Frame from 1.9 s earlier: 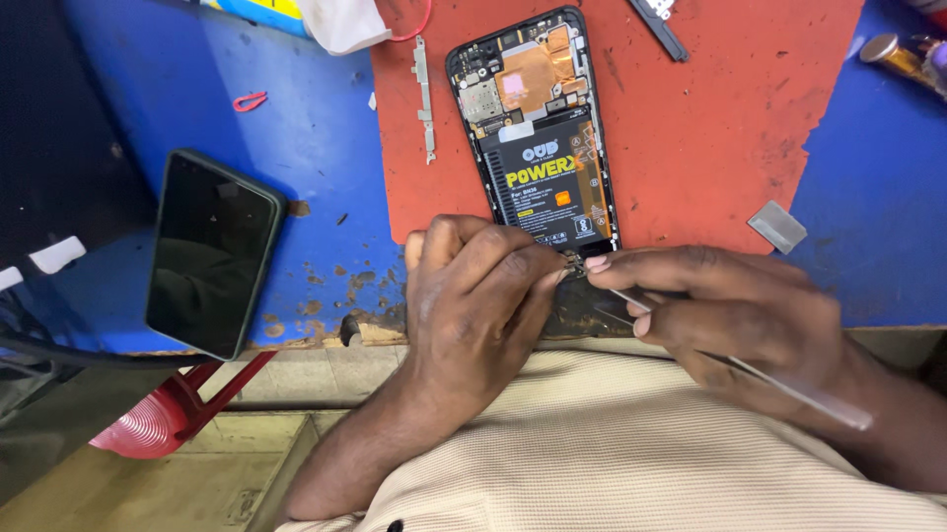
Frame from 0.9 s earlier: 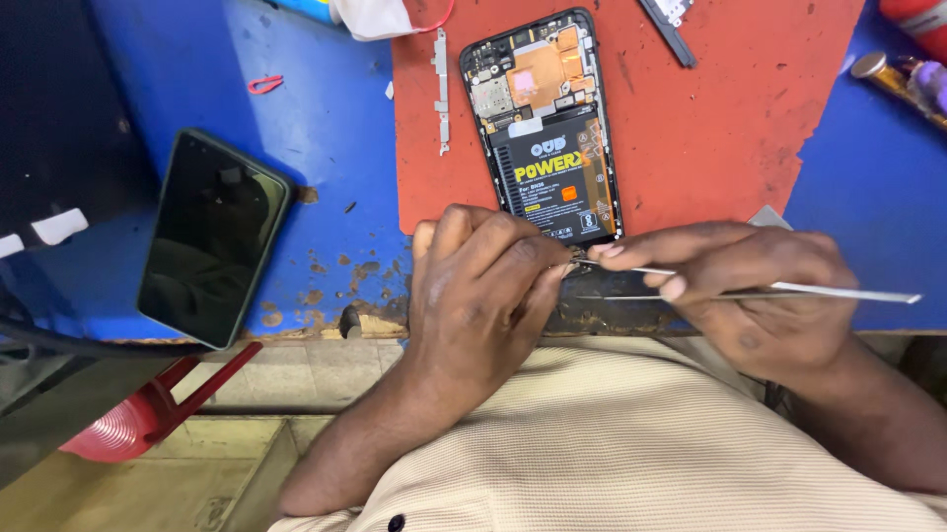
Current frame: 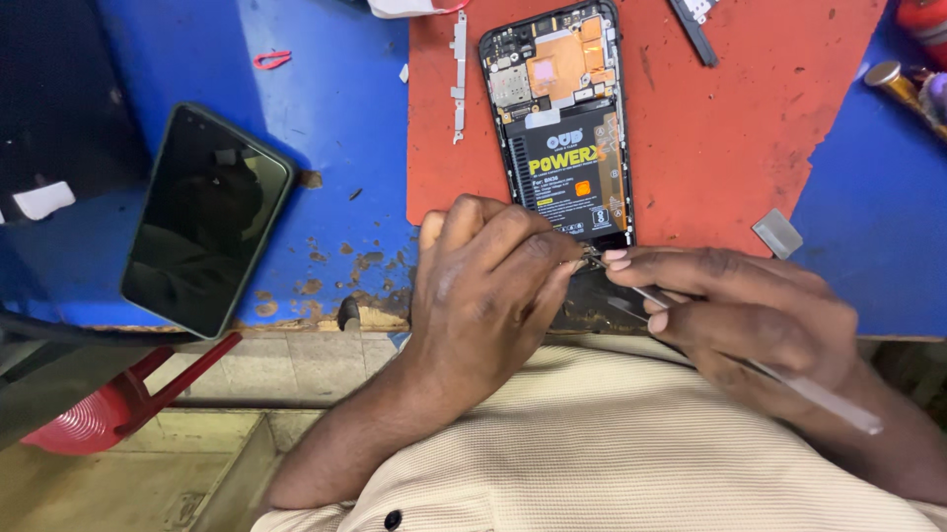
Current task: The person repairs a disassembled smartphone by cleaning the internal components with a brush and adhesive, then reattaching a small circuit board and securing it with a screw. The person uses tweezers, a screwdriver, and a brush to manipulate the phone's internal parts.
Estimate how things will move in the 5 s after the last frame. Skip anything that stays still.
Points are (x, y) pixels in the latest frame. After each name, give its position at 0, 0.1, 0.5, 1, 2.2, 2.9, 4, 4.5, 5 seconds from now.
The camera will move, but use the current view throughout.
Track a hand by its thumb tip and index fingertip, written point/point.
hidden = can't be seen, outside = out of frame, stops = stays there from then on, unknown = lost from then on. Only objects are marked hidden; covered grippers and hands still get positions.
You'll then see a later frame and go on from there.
disassembled smartphone: (559, 140) (558, 142) (554, 141) (554, 141) (551, 147) (553, 146) (553, 145) (545, 146) (544, 157)
metal tweezers: (743, 359) (741, 357) (742, 331) (767, 307) (752, 248) (737, 366) (761, 326) (707, 309) (655, 292)
small circuit board: (590, 257) (588, 255) (583, 254) (585, 252) (579, 262) (580, 261) (582, 260) (569, 261) (549, 274)
left hand: (569, 267)/(575, 252) (568, 269)/(574, 251) (566, 270)/(572, 249) (568, 268)/(570, 252) (564, 277)/(565, 252) (568, 274)/(565, 255) (566, 272)/(567, 254) (569, 285)/(560, 242) (532, 292)/(530, 255)
right hand: (648, 299)/(659, 316) (640, 306)/(658, 312) (647, 291)/(690, 284) (676, 277)/(683, 287) (695, 256)/(712, 250) (632, 295)/(674, 324) (661, 300)/(677, 303) (658, 298)/(732, 280) (578, 251)/(635, 262)

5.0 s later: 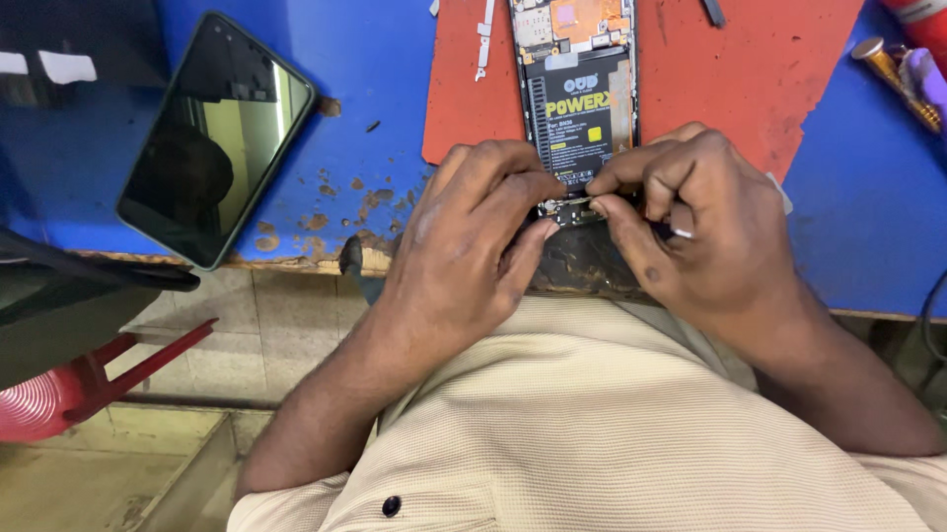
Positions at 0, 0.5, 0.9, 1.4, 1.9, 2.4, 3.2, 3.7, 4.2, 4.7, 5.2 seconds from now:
disassembled smartphone: (577, 89) (576, 89) (575, 92) (575, 92) (574, 90) (566, 92) (575, 90) (564, 95) (565, 97) (557, 95) (575, 84)
metal tweezers: (673, 228) (679, 224) (648, 285) (632, 322) (619, 322) (686, 244) (643, 239) (656, 260) (580, 321) (702, 259) (601, 165)
small circuit board: (571, 211) (570, 214) (563, 217) (571, 217) (577, 214) (576, 213) (577, 213) (572, 214) (573, 214) (641, 178) (641, 178)
left hand: (551, 231)/(557, 187) (541, 217)/(557, 188) (520, 221)/(549, 192) (522, 224)/(552, 195) (538, 223)/(552, 197) (550, 224)/(551, 192) (546, 226)/(556, 203) (538, 225)/(565, 164) (536, 221)/(571, 156) (541, 224)/(563, 161) (452, 161)/(462, 144)
right hand: (596, 194)/(659, 194) (595, 200)/(661, 194) (583, 234)/(633, 243) (590, 249)/(622, 263) (596, 255)/(628, 274) (600, 218)/(663, 214) (591, 227)/(625, 210) (590, 226)/(644, 226) (586, 280)/(596, 275) (649, 195)/(699, 221) (542, 212)/(631, 123)

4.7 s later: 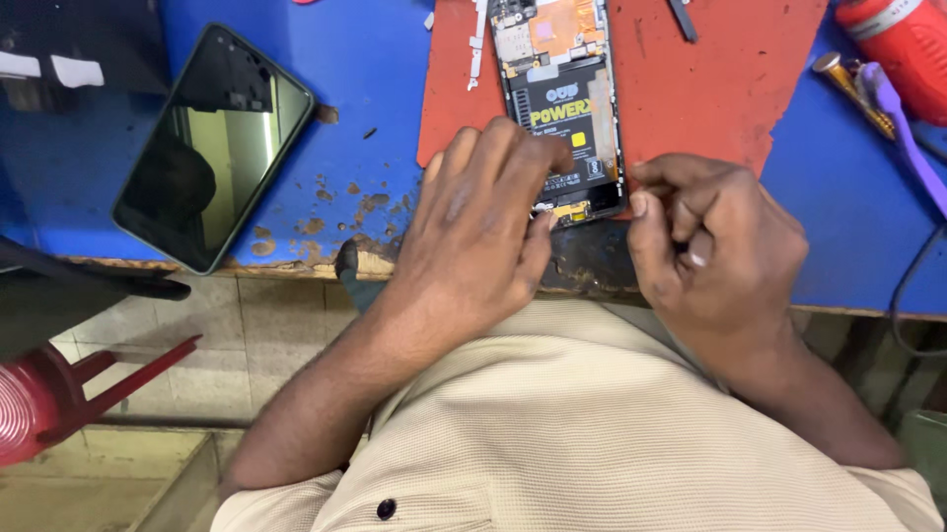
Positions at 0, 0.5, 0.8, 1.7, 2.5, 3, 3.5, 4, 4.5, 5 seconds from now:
disassembled smartphone: (559, 98) (576, 88) (594, 97) (545, 168) (529, 175) (532, 176) (530, 172) (525, 179) (538, 169) (533, 174)
metal tweezers: (695, 254) (600, 165) (667, 135) hidden (788, 253) (793, 257) (779, 288) (676, 253) (689, 242) (701, 237)
small circuit board: (571, 213) (571, 213) (571, 213) (571, 213) (571, 213) (571, 213) (571, 213) (630, 165) (641, 167) (641, 168)
left hand: (542, 221)/(565, 159) (460, 157)/(470, 139) (440, 155)/(445, 130) (557, 236)/(587, 126) (593, 239)/(615, 199) (595, 240)/(618, 199) (589, 242)/(617, 201) (584, 241)/(607, 196) (579, 248)/(593, 210) (594, 254)/(619, 215)
right hand: (645, 194)/(692, 218) (542, 211)/(630, 123) (608, 208)/(691, 117) (897, 157)/(921, 170) (715, 204)/(770, 226) (715, 214)/(767, 232) (702, 212)/(710, 193) (644, 216)/(633, 179) (652, 203)/(646, 179) (654, 208)/(648, 175)

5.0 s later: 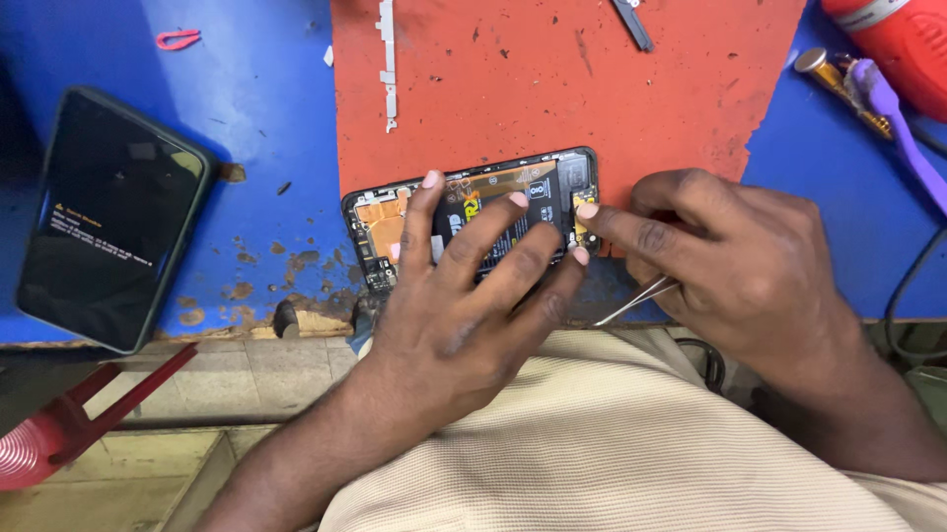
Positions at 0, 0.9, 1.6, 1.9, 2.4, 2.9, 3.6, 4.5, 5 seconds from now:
metal tweezers: (666, 285) (785, 234) (759, 215) (762, 216) (770, 221) (774, 231) stops
right hand: (615, 247)/(600, 216) (686, 247)/(700, 225) (660, 241)/(679, 215) (664, 238)/(681, 219) (676, 233)/(707, 214) (666, 246)/(696, 228) stops

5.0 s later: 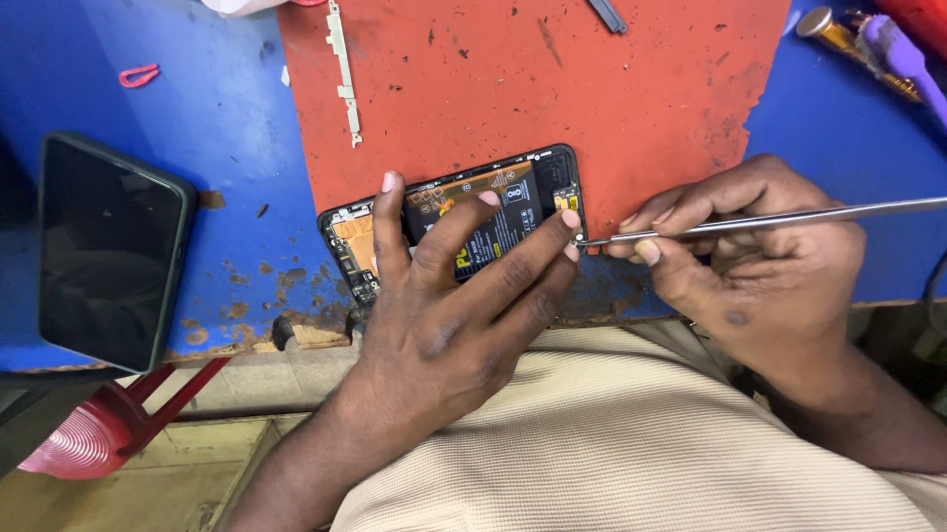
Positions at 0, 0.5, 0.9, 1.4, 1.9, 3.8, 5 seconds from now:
disassembled smartphone: (454, 223) (454, 225) (454, 225) (453, 225) (454, 225) (437, 223) (423, 243)
metal tweezers: (769, 222) (765, 223) (766, 225) (761, 231) (758, 234) hidden (544, 169)
small circuit board: (568, 210) (569, 210) (568, 211) (568, 211) (569, 211) (552, 228) (552, 228)
black speaker module: (608, 15) (608, 15) (608, 15) (608, 15) (608, 15) (603, 13) (497, 227)
left hand: (544, 303)/(566, 267) (548, 309)/(565, 269) (547, 311)/(564, 272) (547, 309)/(564, 268) (548, 312)/(564, 267) (494, 287)/(507, 228) (471, 291)/(481, 239)
right hand: (652, 240)/(682, 217) (647, 241)/(680, 217) (647, 238)/(680, 216) (652, 250)/(680, 228) (654, 253)/(685, 230) outside (520, 219)/(528, 165)

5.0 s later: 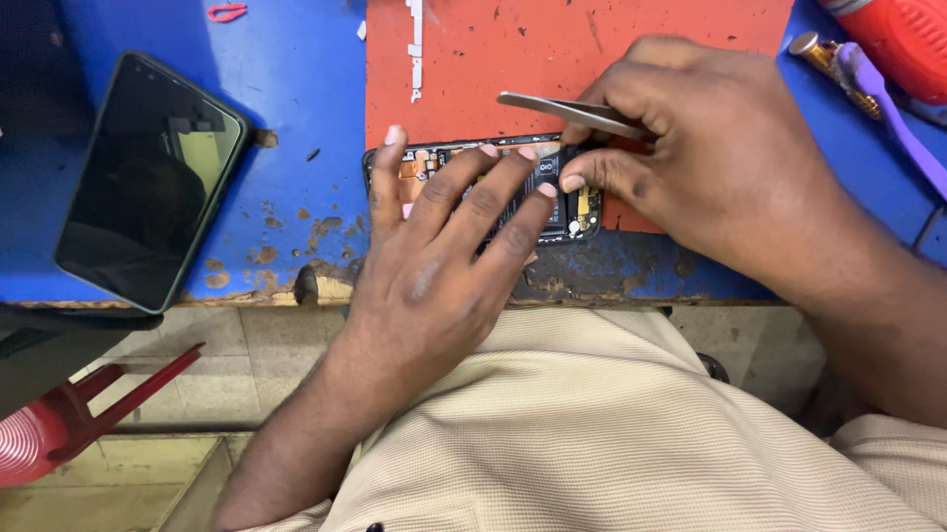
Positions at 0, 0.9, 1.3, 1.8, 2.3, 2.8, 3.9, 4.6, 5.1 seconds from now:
metal tweezers: (614, 124) (850, 56) (809, 132) (761, 117) stops
black speaker module: (574, 166) (589, 151) (587, 155) (585, 161) (591, 155) stops
gold precision screwdriver: (840, 77) (840, 77) (840, 77) (840, 77) (840, 77) (847, 29) (715, 162) (708, 159) (720, 157)
left hand: (519, 247)/(541, 191) (536, 250)/(579, 194) (546, 236)/(575, 190) (546, 242)/(566, 202) (555, 235)/(564, 212) (547, 238)/(562, 223) (555, 245)/(564, 228) stops
right hand: (574, 179)/(590, 130) (725, 100)/(770, 116) (764, 152)/(794, 135) (747, 147)/(760, 116) (836, 148)/(839, 122) (841, 125)/(849, 89) (683, 193)/(729, 163) (678, 189)/(721, 158) (667, 199)/(726, 139)

